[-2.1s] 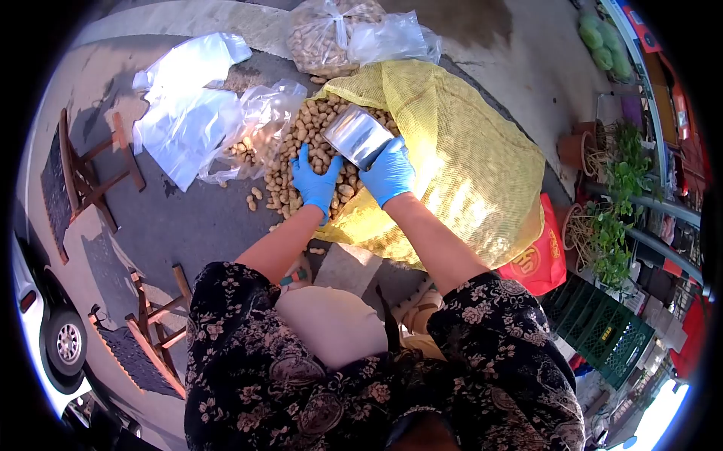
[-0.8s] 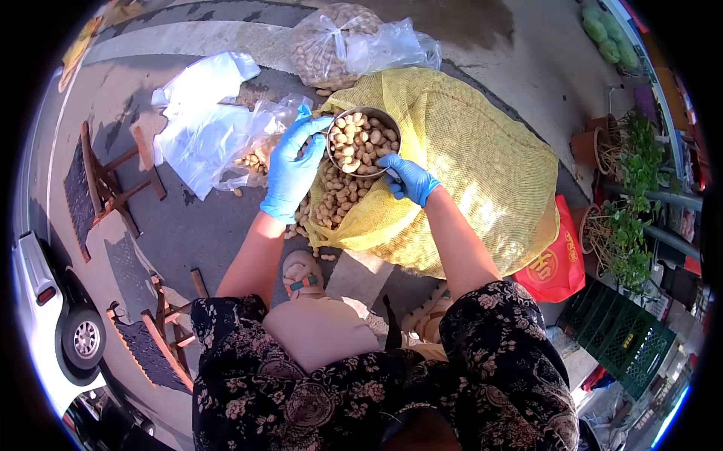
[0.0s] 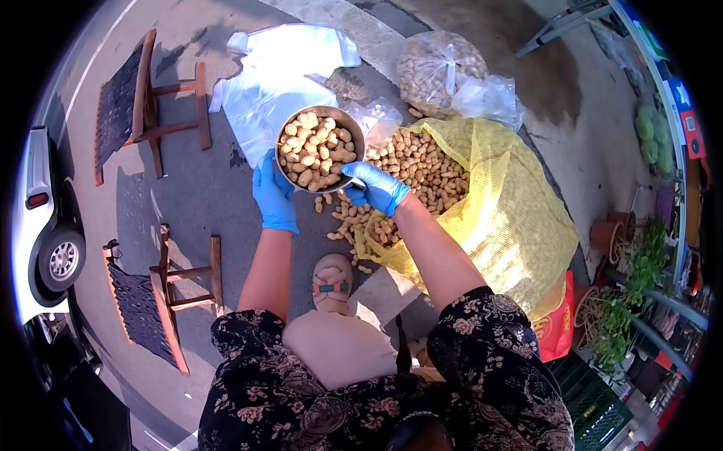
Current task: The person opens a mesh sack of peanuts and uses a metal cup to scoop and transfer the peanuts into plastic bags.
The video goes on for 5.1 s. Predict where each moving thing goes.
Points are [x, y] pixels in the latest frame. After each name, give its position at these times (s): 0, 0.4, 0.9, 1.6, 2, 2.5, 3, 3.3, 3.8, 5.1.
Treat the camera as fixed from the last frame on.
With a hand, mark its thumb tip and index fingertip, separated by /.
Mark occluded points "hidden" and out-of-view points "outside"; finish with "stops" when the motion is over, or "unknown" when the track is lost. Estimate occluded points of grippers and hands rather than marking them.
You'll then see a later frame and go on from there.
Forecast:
metal cup: [320, 149] [383, 115] [355, 109] [463, 165] [446, 158] [450, 188] [447, 175] [448, 199] [445, 208] [365, 112]
yellow mesh sack of peanuts: [486, 214] [486, 214] [486, 214] [486, 214] [489, 229] [489, 229] [488, 226] [488, 232] [490, 233] [486, 216]
open clear plastic bag of peanuts: [367, 126] [344, 133] [334, 148] [338, 135] [338, 135] [338, 135] [338, 135] [338, 135] [338, 135] [330, 142]
left hand: [266, 158]/[271, 149] [305, 145]/[306, 127] [298, 146]/[298, 130] [401, 222]/[403, 188] [390, 232]/[412, 214] [389, 232]/[398, 202] [388, 242]/[383, 208] [391, 248]/[382, 212] [415, 238]/[387, 208] [298, 139]/[294, 137]
right hand: [343, 166]/[344, 180] [368, 143]/[407, 124] [368, 149]/[407, 102] [467, 192]/[500, 161] [465, 168]/[467, 137] [465, 206]/[464, 170] [452, 202]/[475, 164] [456, 227]/[479, 183] [445, 241]/[473, 204] [360, 153]/[409, 105]

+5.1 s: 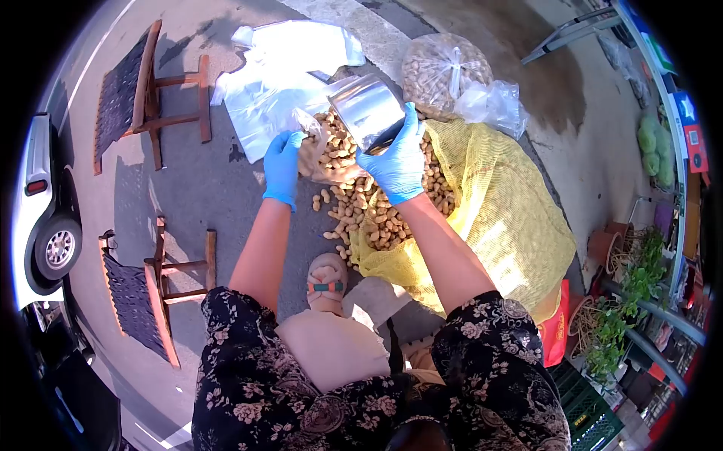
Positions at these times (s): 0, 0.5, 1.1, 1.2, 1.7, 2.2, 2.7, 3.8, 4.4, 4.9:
metal cup: [367, 112] [382, 91] [444, 188] [441, 181] [441, 181] [441, 181] [441, 181] [446, 188] [443, 173] [438, 195]
open clear plastic bag of peanuts: [331, 141] [331, 135] [338, 137] [337, 138] [333, 142] [334, 141] [325, 128] [317, 118] stops
left hand: [298, 136]/[295, 134] [263, 141]/[270, 140] [285, 121]/[286, 128] [278, 125]/[278, 130] [261, 151]/[262, 140] [267, 162]/[271, 155] [226, 133]/[232, 126] [373, 187]/[356, 168] [394, 185]/[371, 151] [379, 155]/[369, 150]
right hand: [360, 153]/[413, 107] [370, 128]/[430, 92] [465, 191]/[486, 175] [441, 166]/[461, 144] [398, 119]/[395, 117] [371, 148]/[382, 105] [402, 76]/[395, 74] [453, 197]/[470, 199] [456, 195]/[452, 206] [457, 209]/[458, 226]

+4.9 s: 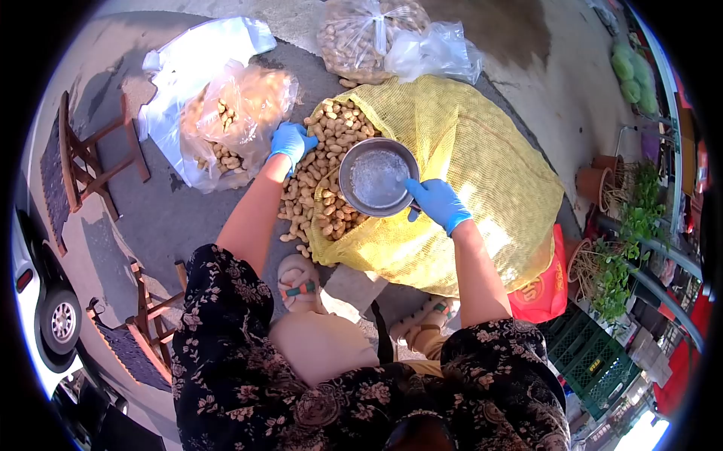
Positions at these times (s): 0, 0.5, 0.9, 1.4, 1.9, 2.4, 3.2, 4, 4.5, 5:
metal cup: [378, 177] [395, 183] [384, 177] [404, 201] [388, 197] [190, 174] [186, 97] [380, 125] [376, 206] [391, 162]
yellow mesh sack of peanuts: [446, 186] [448, 187] [450, 188] [471, 204] [448, 198] [422, 194] [422, 194] [422, 194] [442, 197] [441, 196]
open clear plastic bag of peanuts: [237, 124] [237, 124] [237, 124] [237, 124] [237, 124] [223, 129] [202, 134] [230, 132] stops
left hand: [315, 140]/[304, 137] [317, 129]/[314, 134] [324, 129]/[317, 130] [399, 198]/[394, 191] [317, 153]/[309, 149] [196, 162]/[194, 161] [128, 174]/[131, 169] [325, 220]/[308, 192] [394, 272]/[395, 254] [330, 225]/[323, 191]
right hand: [406, 186]/[414, 203] [423, 198]/[429, 198] [406, 160]/[405, 158] [423, 217]/[437, 213] [421, 221]/[424, 233] [297, 173]/[303, 190] [231, 123]/[239, 125] [424, 156]/[415, 176] [397, 222]/[408, 218] [382, 198]/[418, 165]

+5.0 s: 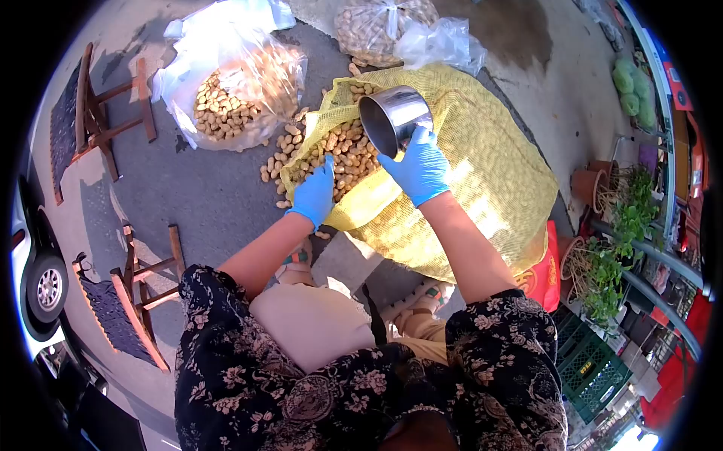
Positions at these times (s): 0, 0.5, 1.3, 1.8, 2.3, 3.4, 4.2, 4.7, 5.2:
metal cup: [395, 121] [375, 109] [364, 173] [364, 134] [213, 96] [251, 50] [390, 136] [388, 147] [371, 148]
open clear plastic bag of peanuts: [245, 96] [245, 96] [245, 96] [245, 96] [227, 80] [219, 98] [249, 93] stops
left hand: [329, 191]/[326, 156] [324, 203]/[327, 167] [364, 199]/[319, 164] [247, 143]/[219, 128] [148, 112]/[159, 107] [152, 112]/[166, 97] [312, 77]/[297, 73] [267, 162]/[237, 150] [370, 177]/[348, 138]
right hand: [384, 160]/[419, 133] [411, 130]/[418, 88] [383, 199]/[410, 175] [375, 157]/[383, 181] [220, 106]/[248, 113] [234, 74]/[245, 72] [433, 140]/[425, 152] [406, 164]/[421, 170] [402, 163]/[408, 163]

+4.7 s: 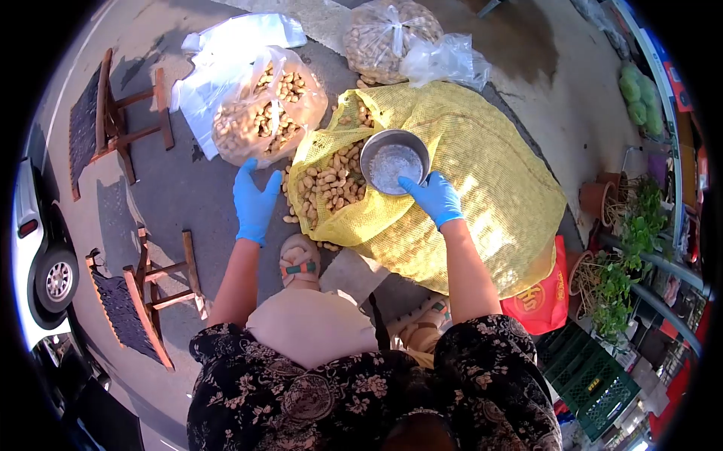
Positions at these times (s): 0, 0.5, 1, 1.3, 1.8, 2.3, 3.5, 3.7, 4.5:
metal cup: [394, 162] [377, 163] [325, 92] stops
yellow mesh sack of peanuts: [441, 189] [441, 189] [441, 189] [441, 189] [439, 194] [460, 198] [470, 202] [458, 198] [426, 189]
left hand: [278, 174]/[250, 162] [375, 191]/[355, 153] [462, 202]/[476, 178] [487, 245]/[503, 211] [508, 232]/[514, 225] [515, 218]/[512, 215] [561, 285]/[574, 262] [549, 279]/[578, 222] [539, 226]/[539, 203]
right hand: [411, 178]/[426, 185] [407, 178]/[414, 178] [486, 182]/[488, 171] [539, 230]/[548, 229] [544, 239]/[547, 242] [581, 269]/[577, 251] [655, 311]/[656, 290] [623, 291]/[621, 263] [521, 248]/[515, 240]

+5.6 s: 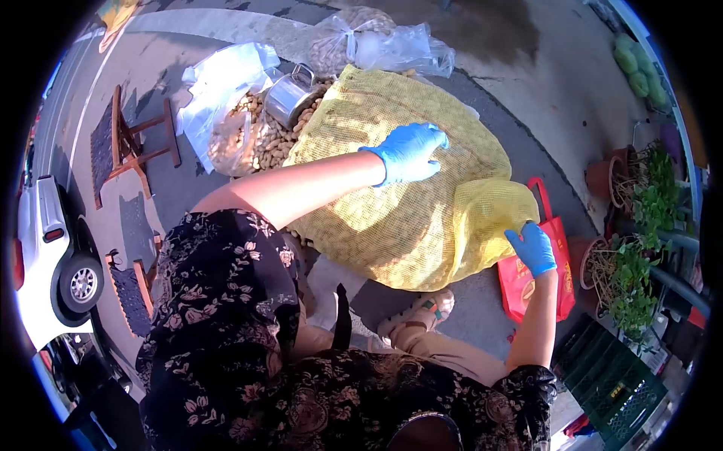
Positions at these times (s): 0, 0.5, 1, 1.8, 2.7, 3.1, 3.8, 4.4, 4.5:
metal cup: [289, 99] [289, 99] [289, 99] [290, 102] [335, 121] [321, 96] [312, 125] [326, 127] [322, 123]
left hand: [436, 165]/[441, 145] [304, 199]/[293, 181] [340, 264]/[360, 223] [264, 153]/[257, 134] [270, 151]/[272, 129] [297, 201]/[278, 153] [313, 188]/[275, 160] [298, 137]/[282, 101] [272, 135]/[254, 100]
right hand: [512, 230]/[522, 233] [302, 138]/[296, 120] [398, 186]/[407, 181] [284, 73]/[303, 58] [338, 134]/[347, 115] [333, 94]/[355, 69] [329, 126]/[331, 92] [325, 133]/[337, 139] [325, 126]/[335, 134]

